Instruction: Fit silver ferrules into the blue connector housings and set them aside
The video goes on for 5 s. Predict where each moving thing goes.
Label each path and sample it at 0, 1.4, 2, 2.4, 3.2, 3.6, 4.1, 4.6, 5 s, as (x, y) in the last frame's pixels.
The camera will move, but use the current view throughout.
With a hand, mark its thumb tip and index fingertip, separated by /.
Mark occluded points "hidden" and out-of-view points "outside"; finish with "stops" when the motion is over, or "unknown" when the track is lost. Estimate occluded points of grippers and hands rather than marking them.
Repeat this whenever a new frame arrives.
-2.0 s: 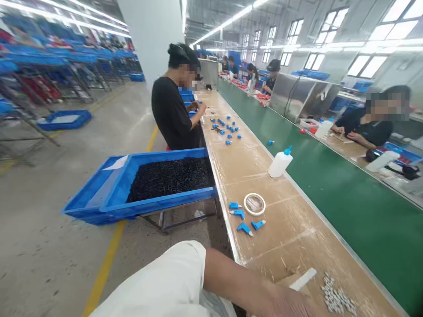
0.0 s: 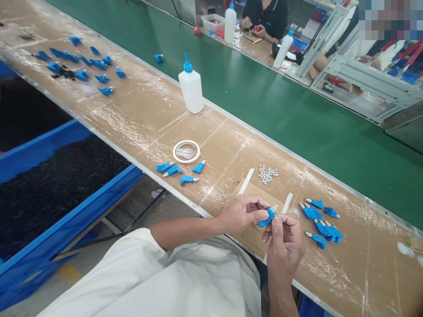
blue connector housing: (267, 217) (281, 154) (274, 121) stops
blue connector housing: (317, 203) (317, 203) (317, 203) (326, 206) (308, 237) (285, 238) (265, 203) stops
left hand: (273, 215)/(271, 215) (281, 153)/(277, 157) unknown
right hand: (277, 218)/(273, 222) (311, 250)/(299, 237) (318, 287)/(307, 274) (327, 300)/(313, 284) (301, 245)/(306, 235) (289, 246)/(295, 230) (269, 225)/(267, 221) (267, 220)/(262, 223) (277, 226)/(272, 227)

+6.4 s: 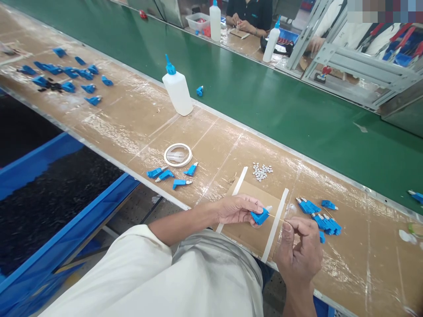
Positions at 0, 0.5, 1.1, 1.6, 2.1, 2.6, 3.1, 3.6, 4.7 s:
blue connector housing: (260, 216) (260, 214) (253, 205) (247, 200) (250, 204) (248, 204) (260, 216) (263, 217) (269, 221)
thin wooden applicator stick: (278, 218) (280, 219) (261, 219) hidden hidden hidden hidden hidden hidden
small silver ferrule: hidden hidden hidden hidden hidden hidden (285, 219) (274, 220) hidden
left hand: (265, 212)/(263, 215) (263, 210)/(260, 213) (254, 202)/(254, 204) (244, 196)/(245, 198) (245, 195)/(246, 198) (245, 195)/(247, 199) (264, 210)/(264, 213) (271, 214)/(269, 215) (275, 220)/(269, 220)
right hand: (287, 225)/(284, 227) (291, 228)/(290, 228) (266, 224)/(262, 220) (282, 174)/(278, 176) (273, 166)/(272, 173) (280, 177)/(277, 182) (285, 217)/(282, 217) (277, 221)/(273, 223) (277, 222)/(272, 209)

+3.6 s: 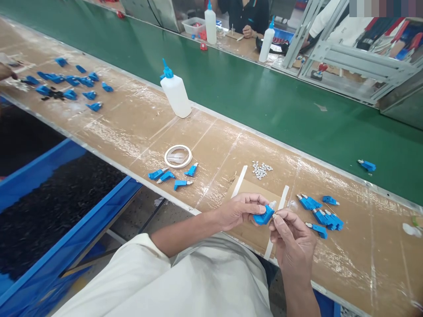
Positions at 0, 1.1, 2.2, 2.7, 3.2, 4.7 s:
blue connector housing: (264, 215) (270, 218) hidden (235, 114) stops
blue connector housing: (368, 166) (368, 166) (368, 166) (358, 157) (396, 197) (308, 229)
left hand: (270, 209)/(269, 211) (274, 214)/(269, 216) (270, 116)/(267, 116) (327, 159)/(339, 154) (349, 190)/(359, 179) (309, 234)/(309, 219)
right hand: (276, 216)/(273, 218) (277, 218)/(272, 206) unknown

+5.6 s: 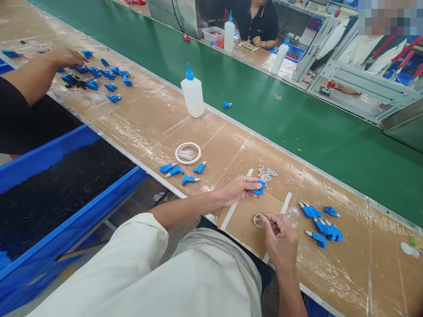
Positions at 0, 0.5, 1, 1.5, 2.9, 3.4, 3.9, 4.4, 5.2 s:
blue connector housing: (259, 187) (257, 194) (264, 213) (267, 220) (255, 210) (243, 198) (243, 190) stops
thin wooden applicator stick: (263, 219) (267, 222) (284, 224) (285, 226) (278, 224) hidden hidden hidden hidden
left hand: (265, 186)/(264, 188) (262, 191)/(260, 193) (268, 209)/(263, 213) (272, 215)/(264, 221) (258, 207)/(257, 211) (246, 195)/(246, 196) (246, 189)/(246, 190) stops
right hand: (263, 216)/(261, 218) (269, 226)/(263, 223) (296, 225)/(294, 224) (293, 231)/(292, 229) (288, 229)/(287, 225) (281, 211)/(279, 206) (278, 177)/(276, 179) (281, 176)/(279, 182) (283, 176)/(282, 179)

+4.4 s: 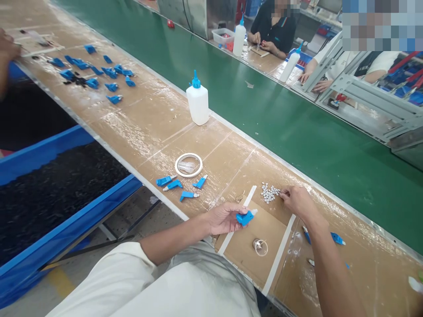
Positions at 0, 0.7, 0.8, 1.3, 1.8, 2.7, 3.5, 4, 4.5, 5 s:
blue connector housing: (245, 217) (247, 217) (246, 217) (244, 218) (259, 232) (258, 234) (262, 238) stops
small silver ferrule: hidden hidden hidden hidden (291, 239) (285, 243) (280, 245) (276, 246) (271, 243) hidden
left hand: (247, 213)/(247, 212) (250, 212)/(247, 212) (250, 211)/(246, 212) (245, 214)/(246, 214) (263, 227)/(262, 228) (264, 227)/(263, 229) (269, 233)/(267, 234) (269, 234)/(267, 237) (271, 234)/(269, 238) (272, 239)/(271, 238)
right hand: (285, 195)/(282, 201) (286, 194)/(286, 198) (288, 194)/(286, 198) (285, 198)/(284, 202) (290, 240)/(287, 237) (286, 245)/(284, 238) (292, 246)/(288, 236) (278, 249)/(275, 246) (272, 244)/(270, 244) (271, 245)/(270, 247)

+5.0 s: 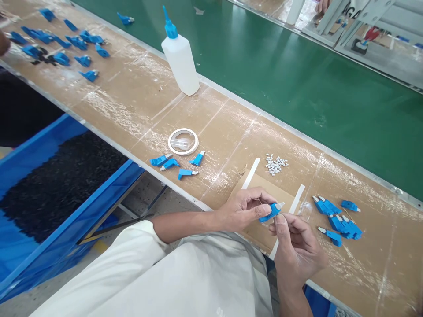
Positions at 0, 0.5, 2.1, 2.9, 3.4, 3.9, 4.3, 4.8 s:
blue connector housing: (270, 212) (273, 215) (242, 85) stops
blue connector housing: hidden hidden outside hidden hidden (406, 176) (341, 226) (326, 222)
left hand: (278, 210)/(278, 209) (279, 218)/(279, 213) (323, 131)/(321, 126) (374, 205)/(362, 203) (359, 206)/(365, 201) (351, 193)/(346, 192) (326, 227)/(318, 202) (309, 226)/(313, 204)
right hand: (278, 217)/(278, 219) (280, 221)/(281, 223) (377, 278)/(364, 266) outside unknown

